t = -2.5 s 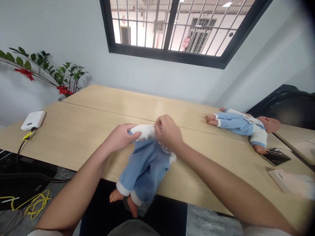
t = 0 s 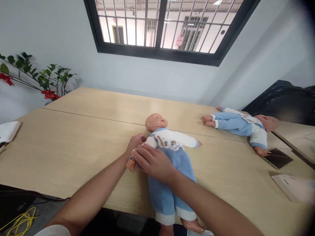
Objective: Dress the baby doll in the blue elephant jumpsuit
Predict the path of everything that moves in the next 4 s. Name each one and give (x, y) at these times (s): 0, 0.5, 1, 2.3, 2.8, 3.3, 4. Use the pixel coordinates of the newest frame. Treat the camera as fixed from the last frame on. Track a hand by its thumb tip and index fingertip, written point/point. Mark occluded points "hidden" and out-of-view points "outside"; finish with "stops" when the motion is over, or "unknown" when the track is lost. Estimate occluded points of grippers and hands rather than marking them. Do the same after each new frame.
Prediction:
baby doll in blue and white jumpsuit: (170, 153) (171, 161) (172, 166) (183, 180) (181, 186) (181, 177) (174, 172)
right hand: (138, 160)/(131, 154) (154, 161)/(154, 148) (157, 164)/(158, 152) (188, 150)/(196, 137) (174, 161)/(183, 147) (143, 189)/(137, 177) (144, 172)/(140, 166)

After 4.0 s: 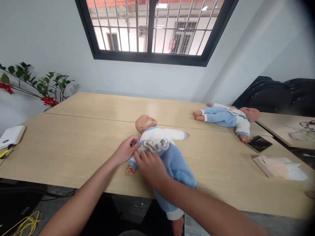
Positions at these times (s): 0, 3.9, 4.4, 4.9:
baby doll in blue and white jumpsuit: (165, 157) (159, 158) (157, 159) (157, 158)
left hand: (141, 143)/(138, 144) (147, 166)/(146, 160) (147, 148)/(144, 149) (149, 154)/(147, 147)
right hand: (140, 158)/(137, 154) (149, 154)/(149, 154) (152, 149)/(146, 150) (139, 224)/(144, 207)

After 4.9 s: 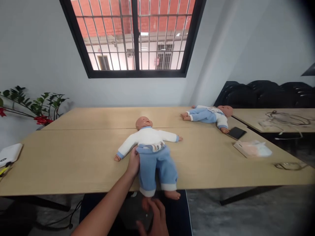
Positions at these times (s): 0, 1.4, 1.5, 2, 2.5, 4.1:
baby doll in blue and white jumpsuit: (153, 152) (162, 152) (162, 151) (158, 156) (151, 149) (147, 155)
left hand: (146, 149)/(144, 145) (156, 145)/(152, 139) (155, 147)/(152, 142) (144, 189)/(145, 188) (128, 172)/(123, 162) (116, 185)/(114, 174)
right hand: (145, 214)/(147, 196) (210, 191)/(206, 186) (204, 192)/(201, 186) (151, 225)/(149, 206) (152, 191)/(153, 173) (162, 169)/(161, 164)

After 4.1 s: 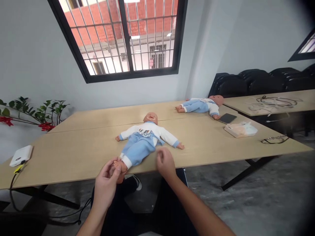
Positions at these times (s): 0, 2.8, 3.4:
baby doll in blue and white jumpsuit: (144, 140) (152, 137) (151, 138)
left hand: (119, 164)/(116, 157) (166, 174)/(163, 168) (172, 179)/(169, 176)

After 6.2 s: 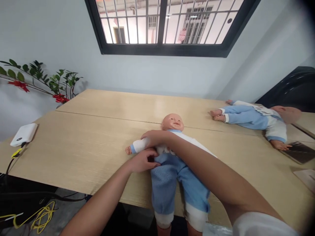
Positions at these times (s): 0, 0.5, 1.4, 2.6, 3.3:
baby doll in blue and white jumpsuit: (172, 161) (174, 163) (177, 163) (173, 168) (171, 170)
left hand: (160, 163)/(157, 160) (160, 155)/(156, 161) (155, 148)/(158, 145) (151, 149)/(148, 148) (150, 146)/(149, 148)
right hand: (147, 146)/(143, 142) (152, 139)/(145, 130) (154, 132)/(149, 119) (169, 146)/(155, 148) (156, 144)/(161, 149)

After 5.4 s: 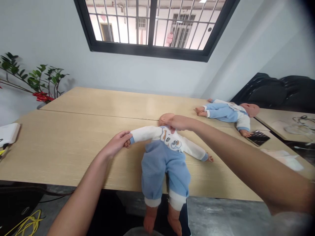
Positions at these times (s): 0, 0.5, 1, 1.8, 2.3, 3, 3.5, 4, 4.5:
baby doll in blue and white jumpsuit: (166, 154) (165, 155) (166, 160) (175, 158) (178, 157) (174, 156) (173, 158) (176, 160) (174, 161)
left hand: (132, 134)/(134, 135) (134, 140)/(137, 139) (179, 150)/(179, 151) (191, 146)/(190, 146) (190, 139)/(193, 139) (181, 140)/(181, 141) (174, 147)/(174, 150) (189, 149)/(183, 150) (188, 150)/(180, 146)
right hand: (166, 122)/(172, 131) (204, 155)/(202, 149) (204, 158)/(205, 152) (191, 140)/(191, 129) (187, 150)/(180, 144) (188, 150)/(184, 146) (188, 145)/(184, 147) (192, 148)/(189, 153) (192, 145)/(189, 150)

